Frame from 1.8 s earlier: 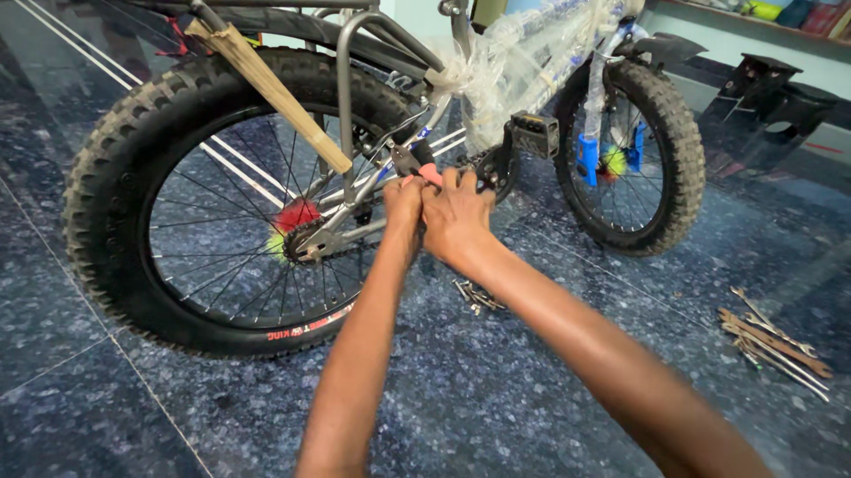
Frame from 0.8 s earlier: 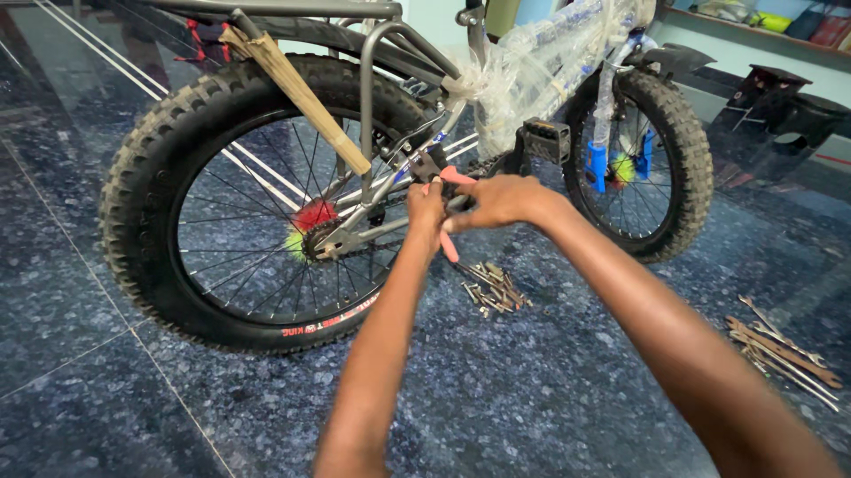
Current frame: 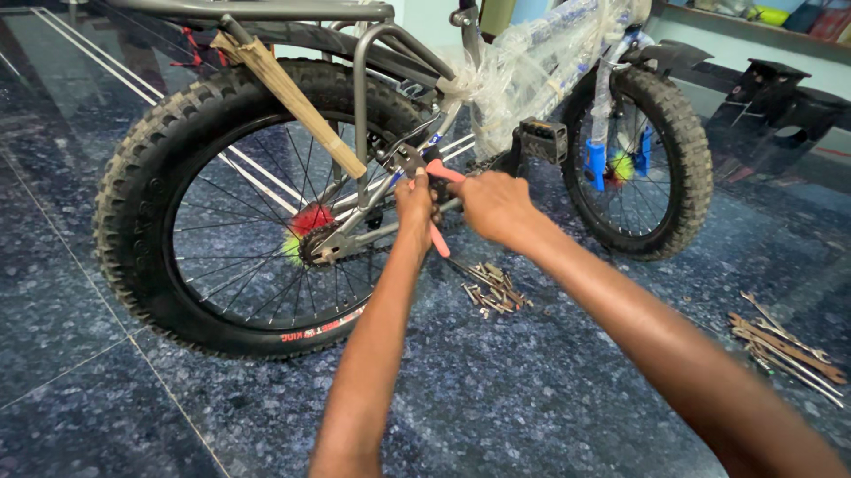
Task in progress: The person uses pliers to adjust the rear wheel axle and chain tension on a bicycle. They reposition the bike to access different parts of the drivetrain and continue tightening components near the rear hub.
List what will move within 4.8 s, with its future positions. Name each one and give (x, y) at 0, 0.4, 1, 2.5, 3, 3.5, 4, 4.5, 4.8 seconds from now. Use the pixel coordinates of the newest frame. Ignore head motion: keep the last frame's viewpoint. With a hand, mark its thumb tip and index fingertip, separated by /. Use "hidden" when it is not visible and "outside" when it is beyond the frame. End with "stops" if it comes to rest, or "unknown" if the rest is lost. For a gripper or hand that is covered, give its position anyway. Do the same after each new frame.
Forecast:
pliers with pink handles: (424, 173) (424, 173) (419, 173) (417, 172) (417, 175) (415, 200) (395, 236) (364, 277) (401, 241)
left hand: (422, 167)/(424, 181) (424, 159)/(432, 178) (428, 159)/(433, 173) (435, 165)/(430, 168) (440, 170)/(433, 172) (427, 209)/(406, 201) (411, 253)/(384, 239) (376, 287)/(364, 281) (407, 250)/(396, 250)
right hand: (471, 204)/(451, 196) (443, 226)/(444, 185) (432, 218)/(439, 180) (432, 213)/(436, 190) (435, 232)/(439, 197) (420, 268)/(427, 214) (390, 290)/(400, 245) (379, 296)/(384, 293) (450, 253)/(443, 245)

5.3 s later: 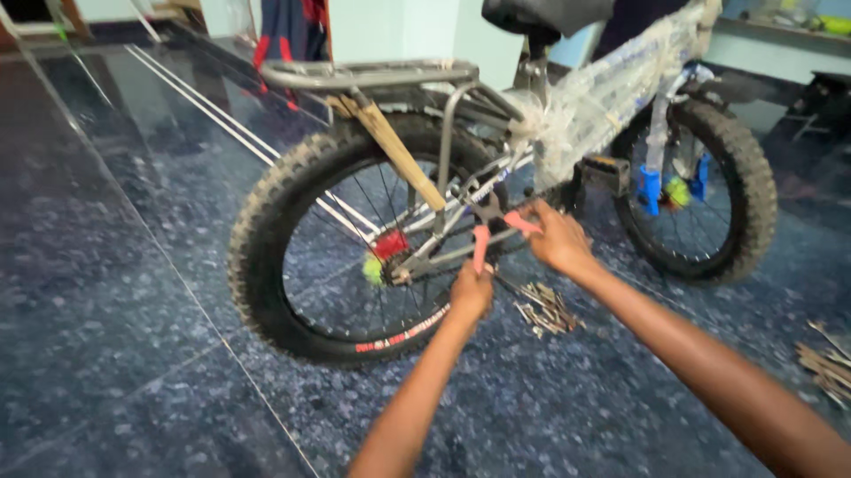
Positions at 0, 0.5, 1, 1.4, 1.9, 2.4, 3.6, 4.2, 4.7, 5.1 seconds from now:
pliers with pink handles: (493, 222) (482, 220) (485, 217) (485, 216) (476, 216) (461, 218) stops
left hand: (488, 269)/(486, 273) (477, 264)/(477, 269) (491, 250)/(494, 250) (490, 243)/(495, 250) (469, 233)/(488, 239) (474, 230)/(482, 212) (471, 238)/(484, 225) (476, 239)/(485, 221) (476, 238)/(494, 222) (477, 238)/(484, 224)
right hand: (531, 234)/(528, 213) (512, 232)/(512, 212) (510, 232)/(505, 216) (514, 228)/(506, 216) (511, 227)/(504, 216) (486, 244)/(489, 221) (488, 246)/(496, 230) (486, 255)/(496, 234) (482, 271)/(488, 233) (485, 307)/(489, 236)

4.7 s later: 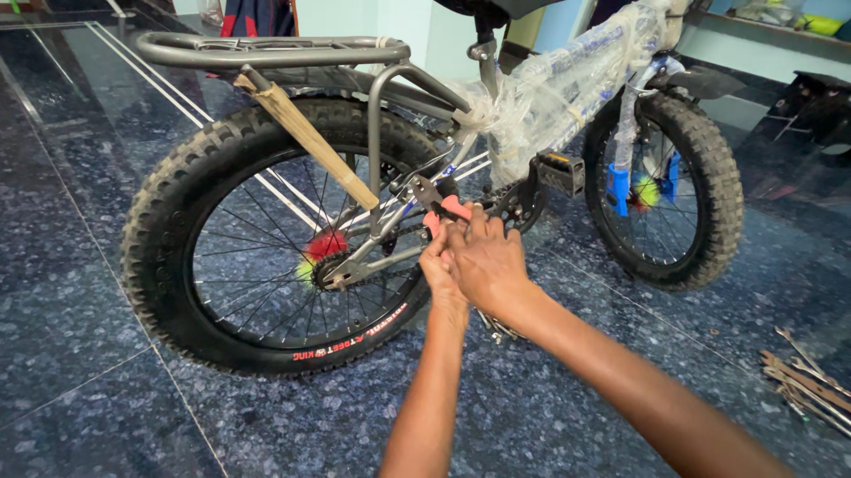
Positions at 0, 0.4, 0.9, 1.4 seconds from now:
left hand: (443, 227)/(462, 209) (444, 228)/(451, 212) (437, 210)/(456, 211) (434, 208)/(462, 216)
right hand: (449, 264)/(456, 222) (453, 303)/(457, 225) (444, 285)/(454, 225) (455, 261)/(457, 225)

